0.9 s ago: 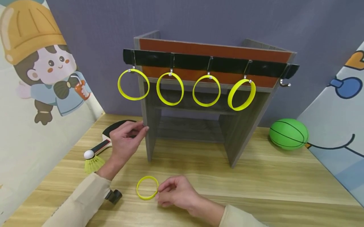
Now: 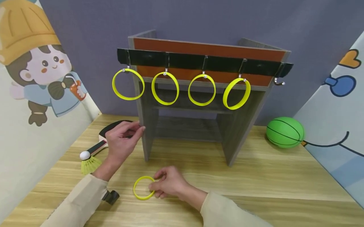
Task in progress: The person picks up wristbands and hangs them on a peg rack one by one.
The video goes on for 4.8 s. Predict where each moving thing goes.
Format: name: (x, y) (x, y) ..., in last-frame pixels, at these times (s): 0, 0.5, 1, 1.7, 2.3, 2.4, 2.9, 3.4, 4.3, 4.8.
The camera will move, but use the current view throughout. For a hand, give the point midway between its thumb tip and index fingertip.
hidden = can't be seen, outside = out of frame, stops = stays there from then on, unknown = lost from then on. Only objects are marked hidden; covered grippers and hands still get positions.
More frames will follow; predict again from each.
yellow silicone wristband: (144, 188) (144, 188) (145, 189) (162, 193) (190, 180) (196, 177) (228, 155) (254, 135) (277, 104) (279, 95)
right hand: (151, 186) (152, 187) (154, 188) (173, 191) (203, 182) (209, 179) (243, 160) (270, 145) (294, 114) (296, 106)

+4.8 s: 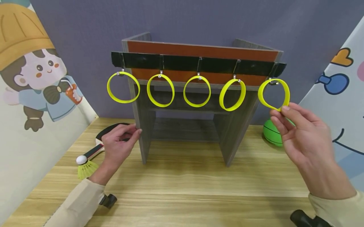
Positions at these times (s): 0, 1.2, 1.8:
yellow silicone wristband: (274, 95) (266, 95) (266, 95)
right hand: (290, 105) (276, 107) (264, 129)

